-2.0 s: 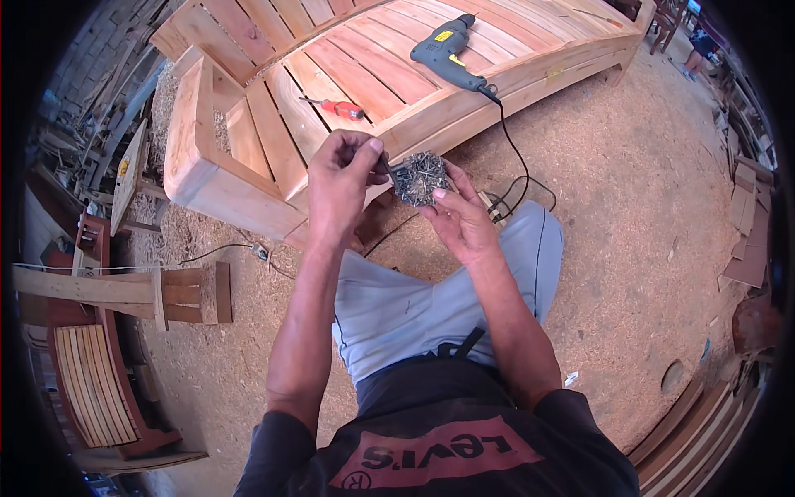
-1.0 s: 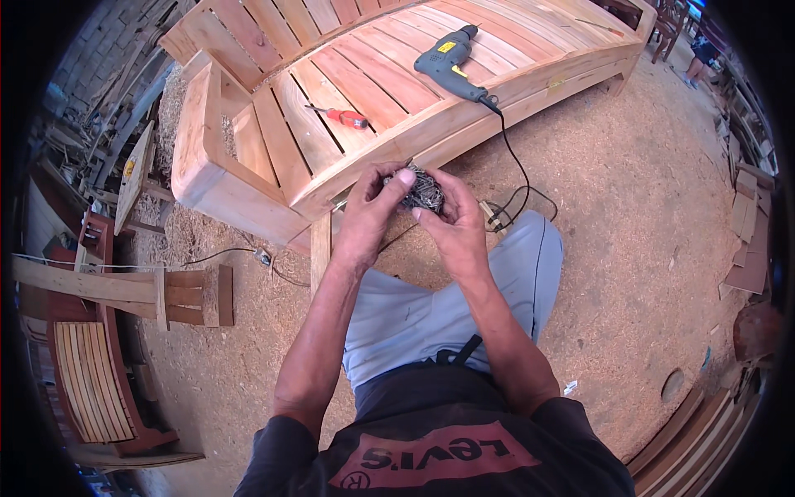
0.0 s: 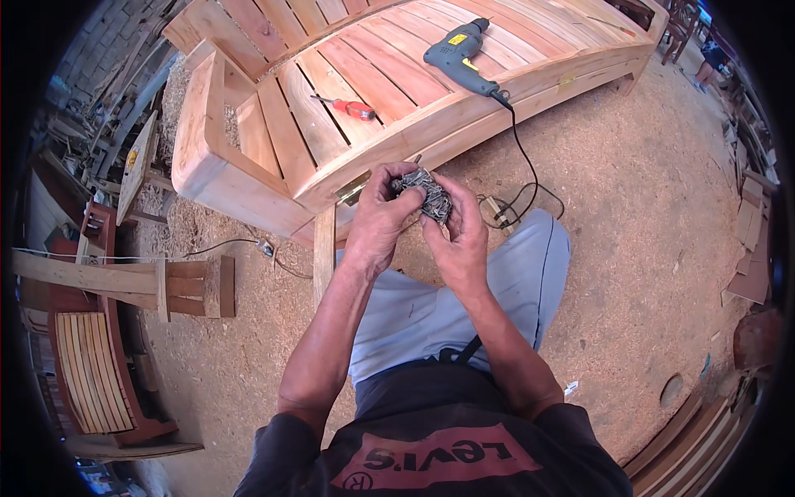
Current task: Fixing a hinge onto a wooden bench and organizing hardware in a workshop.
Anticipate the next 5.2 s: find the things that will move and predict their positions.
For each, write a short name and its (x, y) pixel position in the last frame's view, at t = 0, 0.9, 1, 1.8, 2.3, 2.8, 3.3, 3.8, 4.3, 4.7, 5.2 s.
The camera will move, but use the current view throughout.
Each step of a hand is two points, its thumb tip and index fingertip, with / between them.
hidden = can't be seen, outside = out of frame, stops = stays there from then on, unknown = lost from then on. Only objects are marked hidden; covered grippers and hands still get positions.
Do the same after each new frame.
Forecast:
clump of screws on a round magnet: (425, 195) (426, 214) (428, 207) (377, 232) (363, 232) (369, 233) (382, 225) (385, 213) (395, 203) (405, 214) (329, 139)
thin dark metal bit: (416, 162) (415, 172) (417, 165) (375, 184) (374, 178) (383, 177) (385, 175) (378, 174) (385, 167) (403, 171) (311, 104)
left hand: (419, 190)/(415, 169) (430, 191)/(424, 179) (423, 184)/(421, 177) (390, 184)/(404, 190) (372, 177)/(401, 185) (389, 184)/(407, 188) (396, 179)/(411, 181) (392, 173)/(412, 173) (398, 167)/(416, 169) (411, 175)/(431, 177) (336, 98)/(352, 108)
right hand: (426, 219)/(441, 177) (423, 227)/(435, 196) (428, 221)/(443, 189) (439, 210)/(438, 203) (437, 204)/(435, 203) (442, 200)/(434, 200) (468, 192)/(463, 184) (472, 202)/(475, 206) (471, 205)/(489, 191) (442, 197)/(436, 183) (511, 233)/(509, 219)

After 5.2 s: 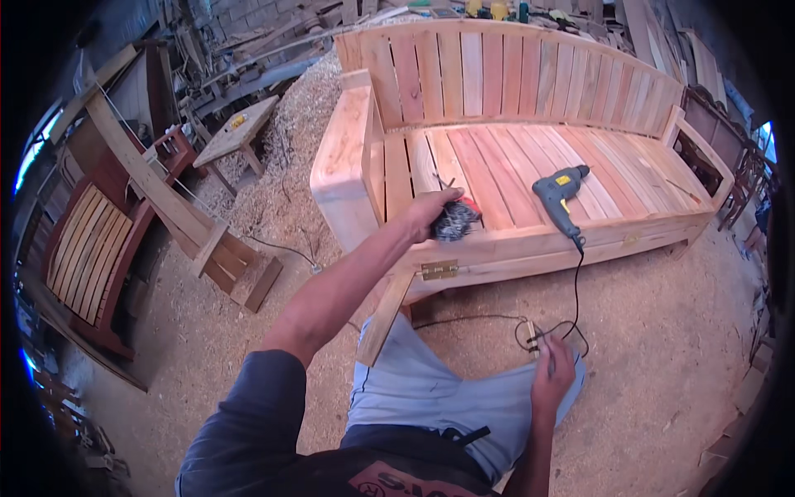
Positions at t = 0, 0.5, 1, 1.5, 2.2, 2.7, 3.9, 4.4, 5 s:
clump of screws on a round magnet: (452, 221) (410, 203) (415, 206) (406, 205) stops
left hand: (461, 189)/(468, 203) (412, 182)/(405, 187) (419, 192)/(403, 193) (465, 420)/(449, 408) (636, 333)/(604, 347) (689, 266)/(676, 274) (709, 187)/(705, 195) (707, 172)/(702, 180) (665, 102)/(663, 113)
right hand: (546, 352)/(549, 340) (535, 416)/(540, 409) (500, 430)/(509, 422) (592, 483)/(612, 468) unknown

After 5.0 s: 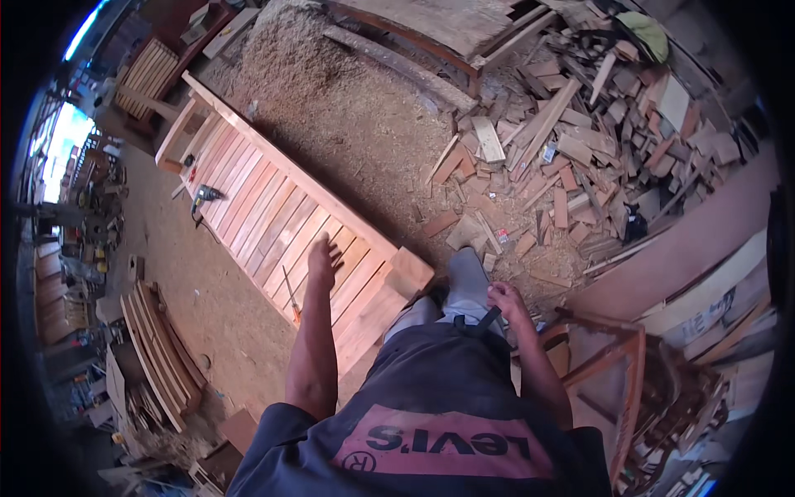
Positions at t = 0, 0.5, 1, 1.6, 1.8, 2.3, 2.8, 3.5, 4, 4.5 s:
left hand: (325, 233)/(329, 237) (340, 214)/(323, 216) (332, 219)/(319, 221) (239, 144)/(220, 154) (240, 98)/(221, 97) (317, 26)/(306, 24) outside outside outside outside
right hand: (488, 287)/(488, 285) (548, 239)/(550, 242) (497, 153)/(498, 155) (421, 73)/(429, 73) (414, 44)/(426, 43) (402, 6)/outside (404, 1)/outside stops

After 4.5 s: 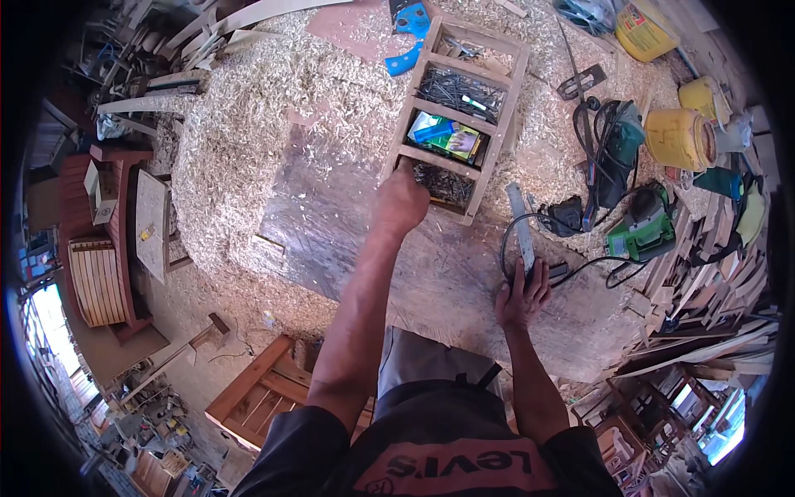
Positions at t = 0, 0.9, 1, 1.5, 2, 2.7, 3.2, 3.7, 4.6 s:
left hand: (414, 180)/(403, 168) (455, 201)/(417, 178) (455, 209)/(420, 184) (451, 205)/(422, 176) (442, 211)/(437, 187) (402, 188)/(423, 162) (396, 176)/(411, 154) (397, 166)/(402, 159) (449, 198)/(435, 184)

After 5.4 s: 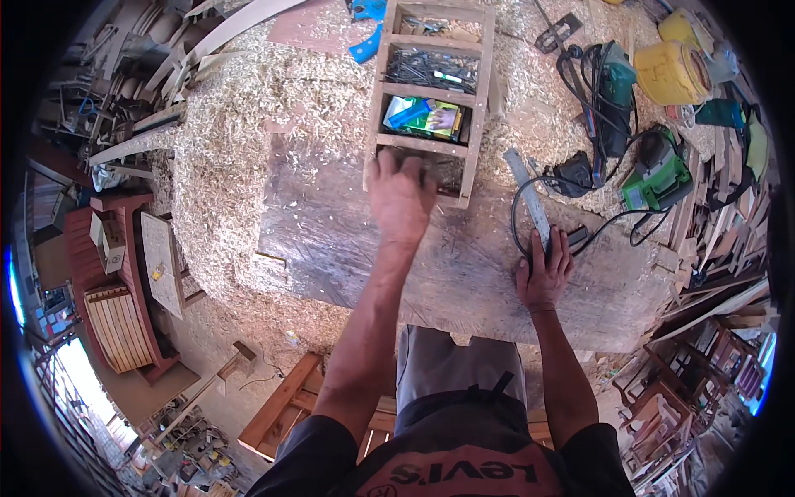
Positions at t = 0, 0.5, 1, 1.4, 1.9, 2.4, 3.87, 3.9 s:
left hand: (427, 177)/(418, 162) (378, 165)/(375, 154) (386, 159)/(385, 149) (406, 170)/(403, 160) (374, 177)/(354, 160) (338, 191)/(306, 202) (341, 198)/(308, 209) (341, 198)/(308, 209)
right hand: (527, 259)/(537, 230) (526, 259)/(538, 229) (527, 260)/(539, 230) (526, 259)/(538, 230) (527, 262)/(541, 233) (526, 264)/(539, 233) (442, 33)/(448, 30) (443, 30)/(449, 27)

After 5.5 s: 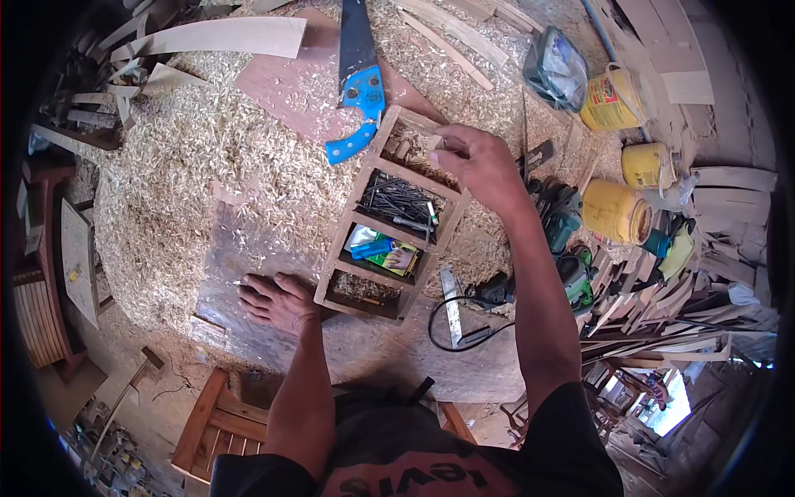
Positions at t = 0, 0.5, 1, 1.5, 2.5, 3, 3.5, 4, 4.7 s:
small pale wooden block: (397, 148) (397, 148) (397, 148) (411, 152) (385, 167) stops
small clear packet of metal hardware: hidden hidden hidden hidden hidden (417, 184) (441, 170) (454, 174) (469, 164)
right hand: (436, 154)/(437, 132) (414, 167)/(433, 145) (396, 155)/(432, 147) (398, 162)/(424, 155) (383, 210)/(400, 156) (411, 215)/(423, 176) (441, 187)/(450, 159) (454, 189)/(448, 171) (457, 177)/(448, 162)

